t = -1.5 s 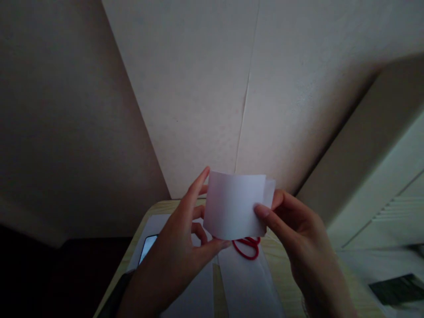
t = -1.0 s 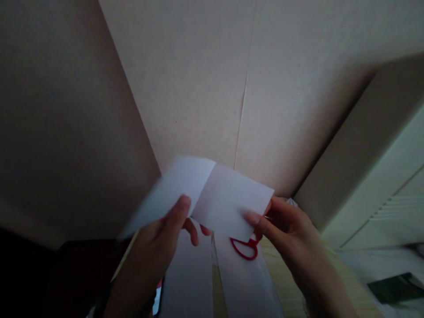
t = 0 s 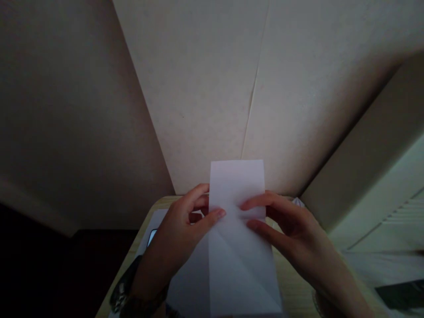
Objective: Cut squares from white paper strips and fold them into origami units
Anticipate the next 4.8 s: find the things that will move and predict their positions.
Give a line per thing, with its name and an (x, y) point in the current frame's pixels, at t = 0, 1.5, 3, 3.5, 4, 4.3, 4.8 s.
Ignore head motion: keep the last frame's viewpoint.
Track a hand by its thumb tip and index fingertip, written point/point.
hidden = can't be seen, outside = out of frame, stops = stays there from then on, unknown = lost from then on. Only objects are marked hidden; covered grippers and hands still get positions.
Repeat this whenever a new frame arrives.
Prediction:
creased white paper sheet: (238, 225) (249, 245) (220, 181) (213, 184) (229, 199) (225, 200) (208, 188)
left hand: (226, 208)/(226, 194) (224, 221)/(232, 219) (206, 190)/(201, 189) (194, 184)/(180, 183) (210, 192)/(209, 187) (218, 199)/(215, 181) (200, 193)/(195, 170)
right hand: (245, 220)/(246, 215) (259, 214)/(262, 222) (258, 198)/(265, 211) (236, 220)/(242, 224) (249, 202)/(252, 218) (251, 203)/(245, 212) (247, 241)/(246, 230)

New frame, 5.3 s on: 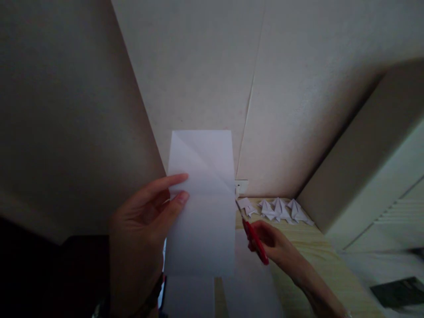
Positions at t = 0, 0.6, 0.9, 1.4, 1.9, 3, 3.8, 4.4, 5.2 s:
creased white paper sheet: (201, 198) (200, 196) (203, 193) (205, 194) (208, 195) (209, 193) (209, 187) (208, 233) (225, 225)
red-handled scissors: (252, 234) (274, 229) (249, 234) (249, 228) (249, 228) (252, 231) (247, 235) (255, 243) (264, 243)
left hand: (193, 192)/(185, 178) (193, 191)/(182, 176) (191, 190)/(185, 177) (194, 192)/(188, 175) (197, 191)/(192, 175) (198, 193)/(193, 178) (198, 196)/(184, 174) (186, 199)/(201, 218) (225, 204)/(219, 199)
right hand: (242, 237)/(244, 234) (294, 233)/(251, 249) (243, 240)/(229, 243) (239, 227)/(234, 241) (237, 227)/(233, 239) (237, 228)/(238, 239) (229, 219)/(239, 227) (240, 220)/(238, 219) (238, 210)/(242, 210)

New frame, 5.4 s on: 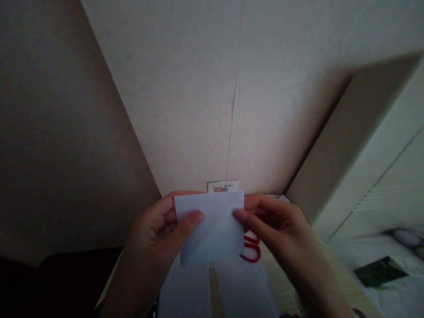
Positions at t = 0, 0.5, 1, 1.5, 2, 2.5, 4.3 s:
creased white paper sheet: (212, 228) (215, 226) (202, 236) (209, 210) (201, 194) (191, 191) (182, 194)
red-handled scissors: (250, 246) (250, 246) (250, 246) (250, 246) (250, 246) (238, 239) (236, 250)
left hand: (210, 207)/(205, 201) (221, 222)/(209, 207) (204, 221)/(214, 229) (175, 188)/(187, 187) (206, 208)/(192, 175) (199, 205)/(182, 172) (201, 212)/(177, 167)
right hand: (228, 214)/(235, 221) (240, 196)/(243, 215) (245, 209)/(246, 210) (229, 218)/(239, 226) (229, 226)/(232, 228) (247, 250)/(243, 243) (243, 278)/(217, 272)

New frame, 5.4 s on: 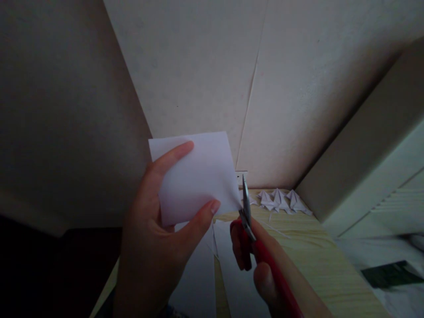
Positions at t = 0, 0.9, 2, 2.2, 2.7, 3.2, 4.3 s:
red-handled scissors: (250, 237) (249, 237) (249, 236) (248, 235) (244, 230) (248, 225) (263, 220)
left hand: (214, 201)/(191, 149) (215, 199)/(191, 148) (215, 199)/(191, 148) (216, 197)/(190, 147) (216, 192)/(187, 150) (215, 197)/(195, 153) (219, 196)/(194, 154)
right hand: (255, 258)/(224, 246) (256, 263)/(223, 240) (251, 259)/(227, 248) (248, 255)/(231, 254) (240, 259)/(233, 259) (248, 241)/(234, 249) (269, 232)/(253, 254)

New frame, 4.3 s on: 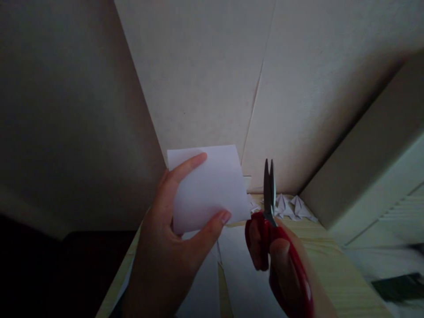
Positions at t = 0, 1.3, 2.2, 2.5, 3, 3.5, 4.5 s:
creased white paper sheet: (209, 187) (241, 214) (255, 220) (256, 216) (264, 211) (269, 205) (257, 226)
red-handled scissors: (272, 227) (263, 258) stops
left hand: (228, 203)/(203, 161) (237, 206)/(235, 249) (251, 221)/(244, 202) (247, 218)/(244, 197) (240, 226)/(248, 214) (245, 224)/(246, 206) (230, 211)/(228, 223)
right hand: (280, 240)/(262, 261) (257, 195)/(261, 216) (262, 197)/(260, 214) (267, 196)/(269, 214) (269, 197)/(268, 200) (274, 190)/(273, 190) (266, 207)/(274, 219)

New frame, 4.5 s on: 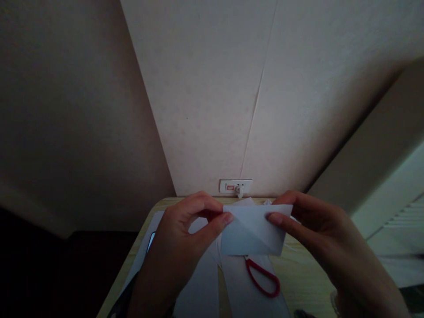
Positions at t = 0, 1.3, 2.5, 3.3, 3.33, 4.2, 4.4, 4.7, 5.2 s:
creased white paper sheet: (254, 230) (238, 215) (241, 196) (241, 198) (241, 198) (246, 198) (246, 196) (238, 200) (247, 204)
left hand: (228, 214)/(226, 225) (210, 199)/(212, 212) (240, 200)/(229, 187) (239, 199)/(235, 191) (239, 200)/(234, 192) (231, 191)/(229, 216) (229, 193)/(227, 217) (227, 195)/(228, 185) (228, 186)/(228, 209)
right hand: (263, 211)/(271, 223) (256, 199)/(251, 209) (262, 193)/(268, 195) (270, 189)/(262, 169) (271, 189)/(263, 169) (270, 199)/(254, 193) (268, 209)/(243, 196) (260, 211)/(236, 199) (265, 206)/(245, 190)

